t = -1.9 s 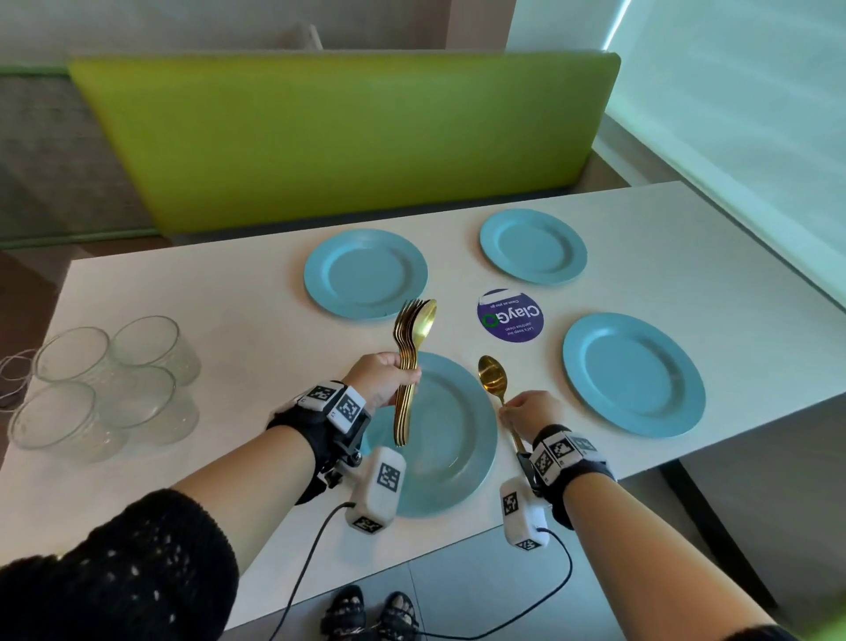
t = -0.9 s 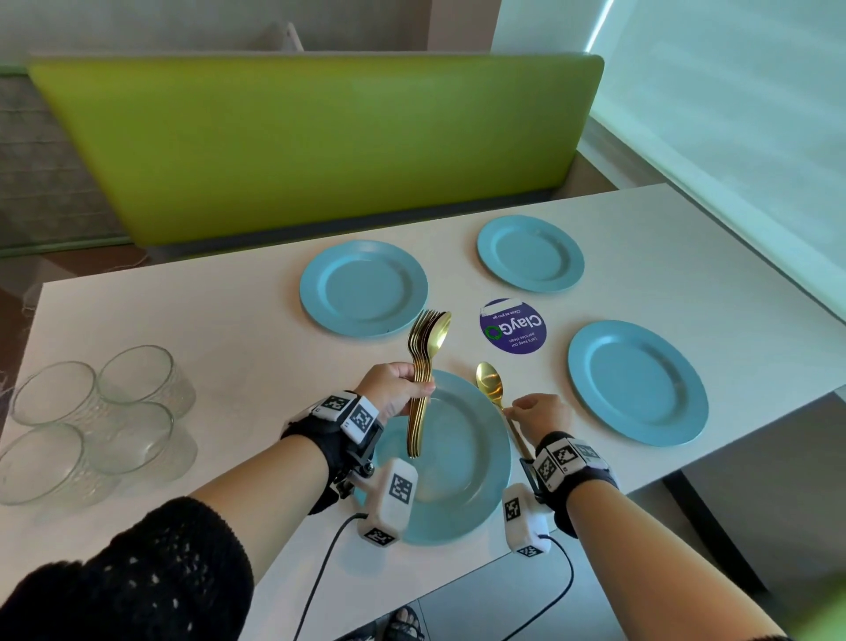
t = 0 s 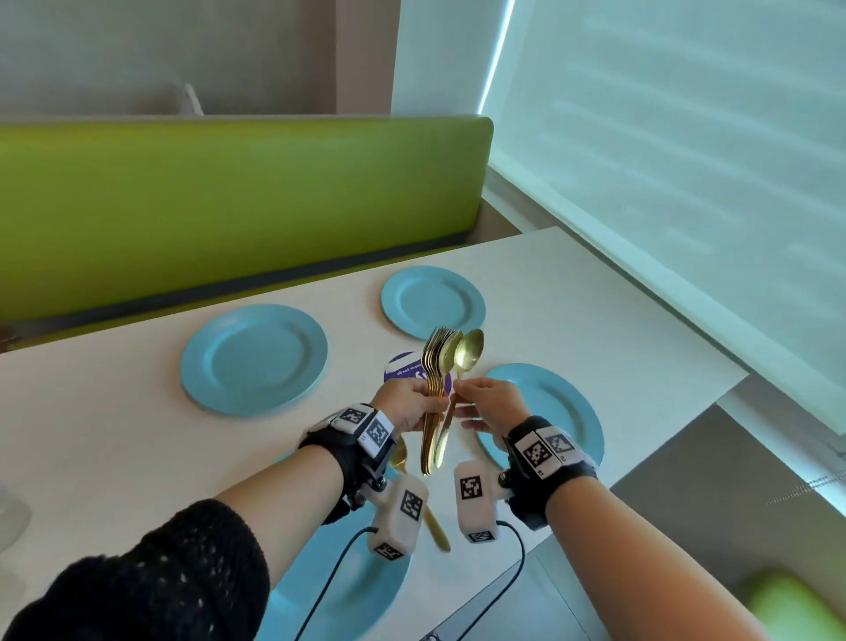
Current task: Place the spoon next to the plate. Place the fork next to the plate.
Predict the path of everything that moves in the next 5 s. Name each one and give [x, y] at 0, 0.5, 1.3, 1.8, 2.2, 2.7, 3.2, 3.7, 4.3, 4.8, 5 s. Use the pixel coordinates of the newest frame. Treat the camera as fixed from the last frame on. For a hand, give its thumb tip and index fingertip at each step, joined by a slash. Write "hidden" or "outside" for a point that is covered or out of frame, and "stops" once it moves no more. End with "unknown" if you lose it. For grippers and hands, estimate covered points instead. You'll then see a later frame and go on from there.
bunch of gold forks and spoons: [435, 390] [438, 353] [443, 356] [439, 367] [423, 383] [389, 398] [339, 329] [332, 306] [339, 304] [345, 305] [349, 305]
gold spoon: [455, 390] [565, 383] [562, 401] [568, 393] [574, 387] stops
gold spoon: hidden hidden hidden hidden [440, 374] [401, 404] [458, 312] [483, 287] [478, 289] [476, 287] [468, 276]
left hand: [448, 406]/[448, 402] [449, 363]/[448, 358] [454, 367]/[455, 361] [450, 374]/[450, 373] [441, 403]/[436, 401] [403, 424]/[401, 424] [352, 337]/[355, 340] [339, 318]/[344, 311] [344, 316]/[351, 307] [350, 319]/[356, 308] [355, 319]/[360, 310]
right hand: [453, 382]/[453, 391] [572, 367]/[571, 369] [581, 387]/[584, 398] [551, 358]/[551, 362] [446, 384]/[434, 385] [405, 408]/[398, 410] [461, 315]/[461, 318] [485, 292]/[496, 300] [487, 297]/[493, 301] [484, 296]/[488, 303] [470, 274]/[472, 281]

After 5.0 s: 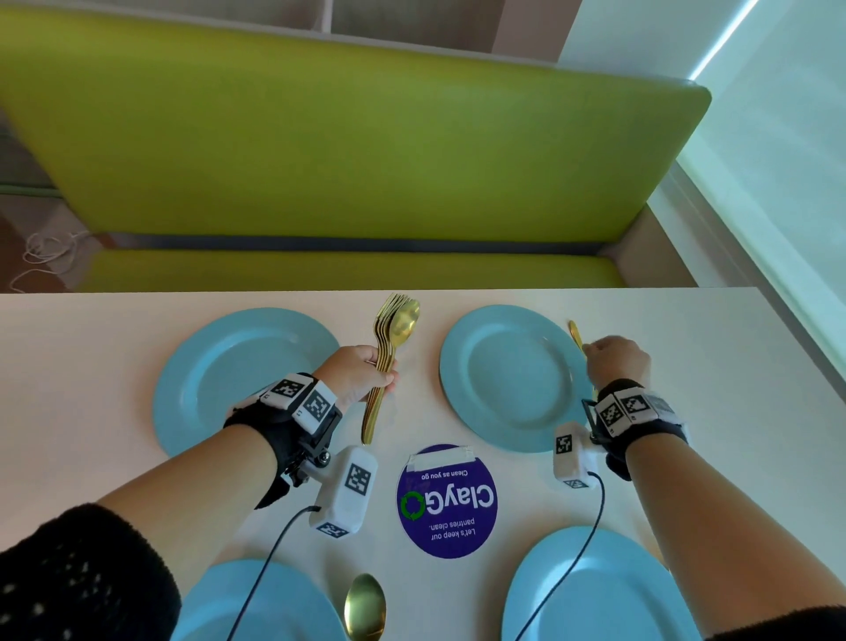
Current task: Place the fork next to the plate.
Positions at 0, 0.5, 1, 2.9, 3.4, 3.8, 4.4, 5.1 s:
bunch of gold forks and spoons: [385, 361] [368, 388] [341, 416] [254, 389] [271, 391] [313, 394] [285, 366] [300, 369]
gold spoon: hidden [395, 382] [334, 449] [352, 389] stops
gold fork: hidden hidden hidden hidden [296, 398] [316, 432] [428, 394] [426, 385]
left hand: [389, 382]/[396, 374] [387, 412]/[385, 411] [351, 454]/[355, 447] [266, 396]/[266, 398] [285, 410]/[282, 401] [327, 432]/[327, 427] [292, 369]/[299, 378] [307, 369]/[312, 376]
right hand: [588, 349]/[588, 357] [383, 397]/[371, 389] [359, 434]/[352, 436] [355, 383]/[368, 378] [342, 361]/[340, 358] [330, 412]/[324, 409] [431, 392]/[434, 404] [431, 393]/[442, 389]

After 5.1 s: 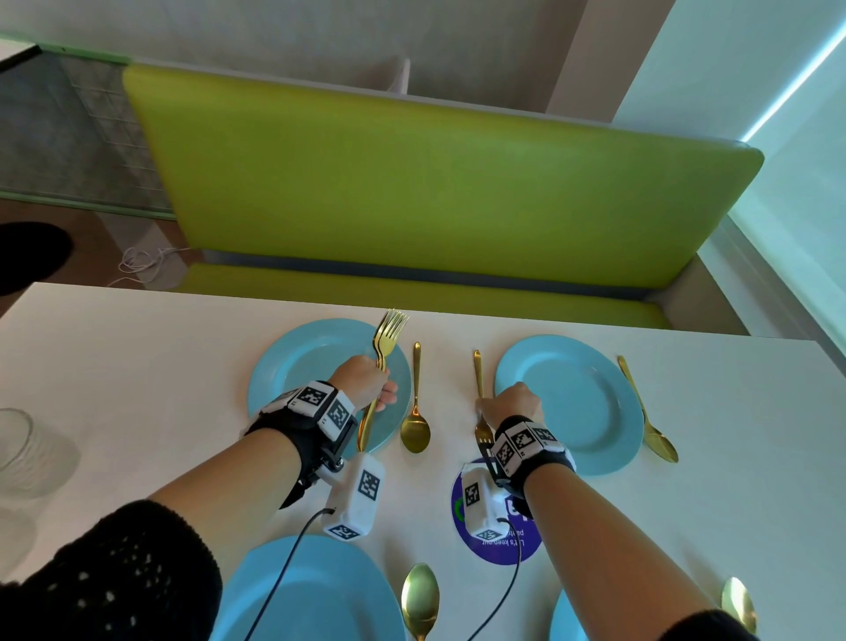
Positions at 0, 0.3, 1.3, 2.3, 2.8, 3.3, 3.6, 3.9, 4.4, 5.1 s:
bunch of gold forks and spoons: [378, 370] [381, 377] [266, 444] [83, 365] [98, 354] [128, 352] [135, 354] [134, 364] [146, 453] hidden
gold fork: hidden hidden [284, 469] [228, 428] [227, 408] [244, 386] [248, 383] stops
left hand: [382, 372]/[389, 376] [383, 375]/[396, 385] [261, 485]/[269, 472] [104, 369]/[95, 383] [116, 356]/[105, 362] [144, 353]/[142, 353] [151, 355]/[148, 354] [143, 373]/[143, 364] [154, 487]/[156, 462] outside/[235, 598]
right hand: [486, 407]/[496, 405] [488, 402]/[507, 401] [279, 468]/[284, 446] [219, 420]/[233, 427] [218, 411]/[237, 418] [235, 388]/[264, 385] [239, 383]/[269, 384] [234, 377]/[271, 379] [157, 454]/[159, 470] outside

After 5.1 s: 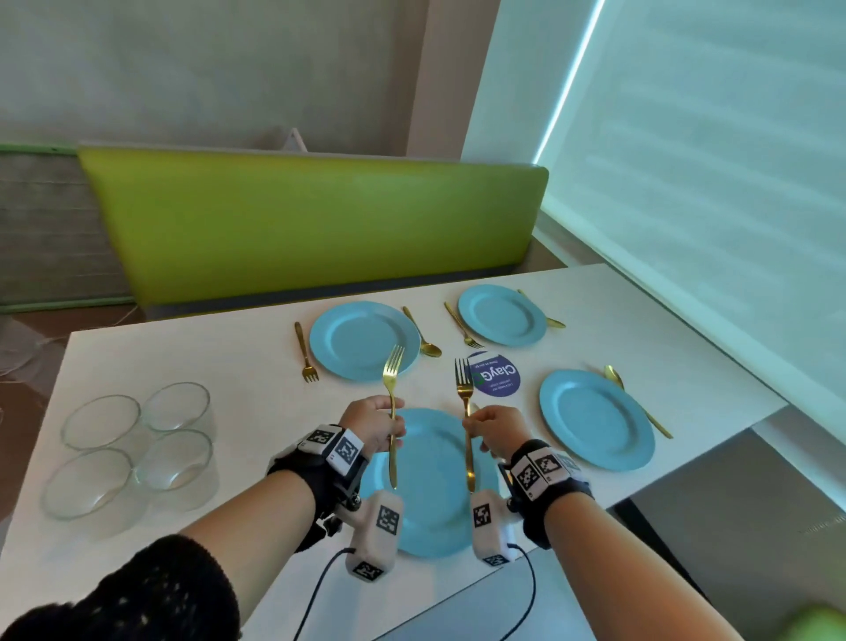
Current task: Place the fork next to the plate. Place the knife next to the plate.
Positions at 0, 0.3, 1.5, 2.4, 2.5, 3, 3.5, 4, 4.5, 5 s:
gold fork: [467, 420] [534, 424] [539, 432] [547, 434] stops
gold fork: [393, 412] [439, 397] [459, 399] [436, 418] [422, 424] [310, 495] [306, 533] [315, 513] [331, 509] [327, 520]
bunch of gold knives: hidden hidden hidden [148, 624] [148, 624] [148, 624] [148, 624] [148, 624] [148, 624] outside
left hand: [400, 429]/[403, 409] [436, 409]/[438, 395] [452, 414]/[455, 404] [427, 414]/[435, 418] [418, 418]/[422, 419] [323, 477]/[327, 480] [245, 514]/[248, 515] [243, 514]/[239, 520] [234, 520]/[232, 526] [181, 616]/[176, 568]
right hand: [462, 423]/[469, 430] [527, 426]/[534, 428] [542, 435]/[556, 431] [439, 431]/[445, 431] [419, 434]/[424, 440] [322, 493]/[323, 506] [323, 524]/[333, 522] [330, 518]/[353, 514] [345, 512]/[378, 501] [341, 508]/[370, 501]

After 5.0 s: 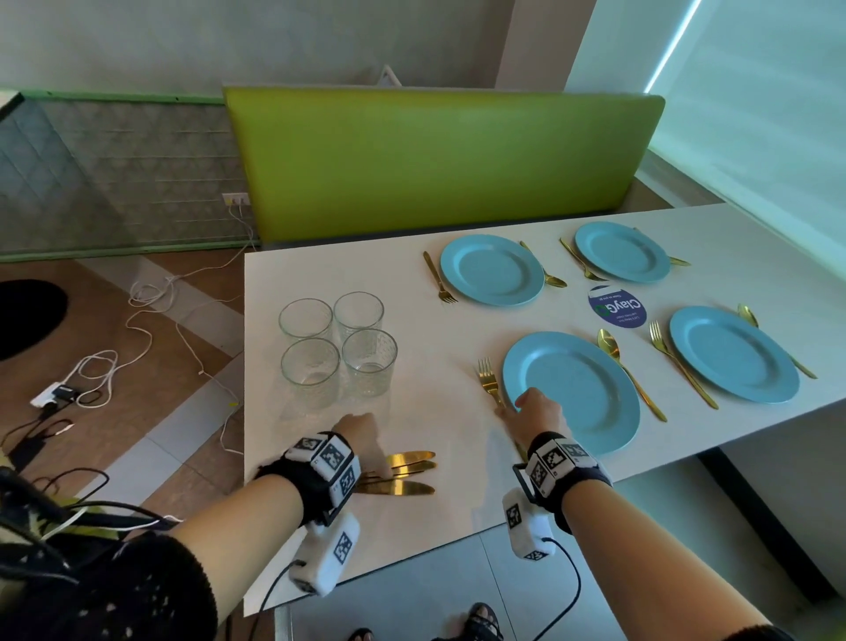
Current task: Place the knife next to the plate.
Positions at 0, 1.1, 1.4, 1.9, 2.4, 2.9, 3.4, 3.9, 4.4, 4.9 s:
bunch of gold knives: [387, 472] [393, 426] [435, 427] [430, 413] [416, 399] [416, 396] [417, 396] [414, 399] [459, 383] [548, 358]
gold knife: hidden hidden hidden [458, 424] [478, 406] [480, 405] [482, 405] [486, 405] [486, 380] [486, 380]
left hand: [390, 469]/[373, 438] [384, 450]/[375, 460] [437, 434]/[438, 437] [430, 416]/[435, 419] [415, 404]/[425, 410] [416, 398]/[426, 405] [418, 402]/[424, 404] [416, 404]/[423, 408] [464, 391]/[469, 396] [544, 382]/[542, 376]
right hand: [501, 406]/[522, 404] [441, 444]/[450, 450] [433, 423]/[437, 436] [463, 421]/[456, 431] [481, 423]/[478, 421] [480, 414]/[484, 414] [486, 417]/[484, 416] [494, 411]/[491, 411] [516, 387]/[518, 398] [535, 369]/[540, 382]

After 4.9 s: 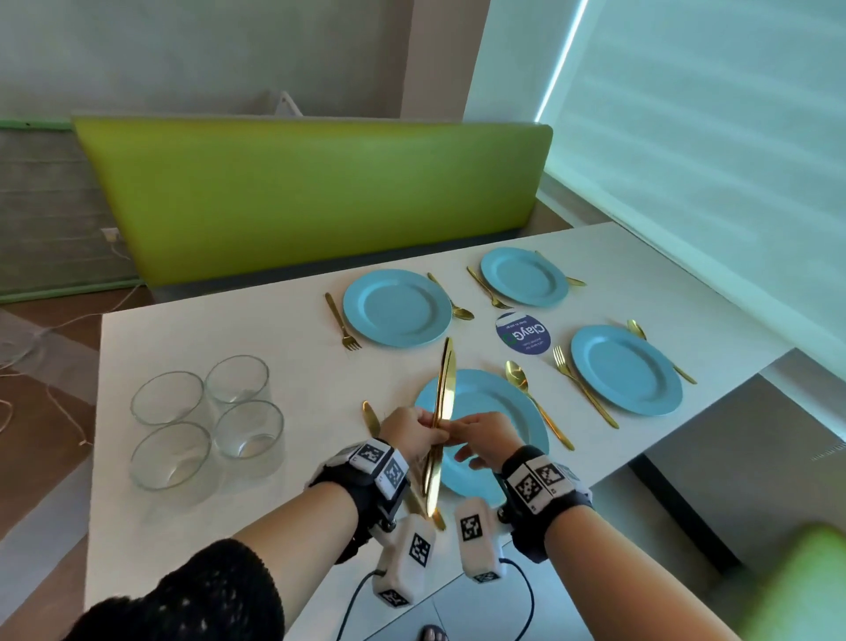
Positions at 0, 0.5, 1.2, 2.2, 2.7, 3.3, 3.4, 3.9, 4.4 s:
bunch of gold knives: [440, 423] [508, 375] [495, 360] [503, 364] [505, 363] [490, 361] [482, 361] [457, 364] [397, 300]
gold knife: hidden [520, 387] [567, 387] [570, 383] [570, 383] [573, 386] [573, 386] [573, 386] hidden
gold knife: hidden hidden hidden hidden hidden [501, 365] [497, 367] [457, 391] [490, 298]
left hand: [448, 436]/[447, 429] [519, 390]/[517, 387] [511, 368]/[495, 369] [517, 372]/[502, 372] [519, 369]/[505, 371] [492, 385]/[499, 375] [486, 384]/[490, 373] [461, 387]/[463, 380] [399, 301]/[404, 306]
right hand: [438, 422]/[445, 437] [516, 379]/[516, 392] [572, 396]/[564, 391] [579, 388]/[570, 389] [578, 388]/[571, 388] [510, 372]/[502, 365] [502, 371]/[491, 360] [465, 376]/[459, 376] [491, 298]/[490, 300]

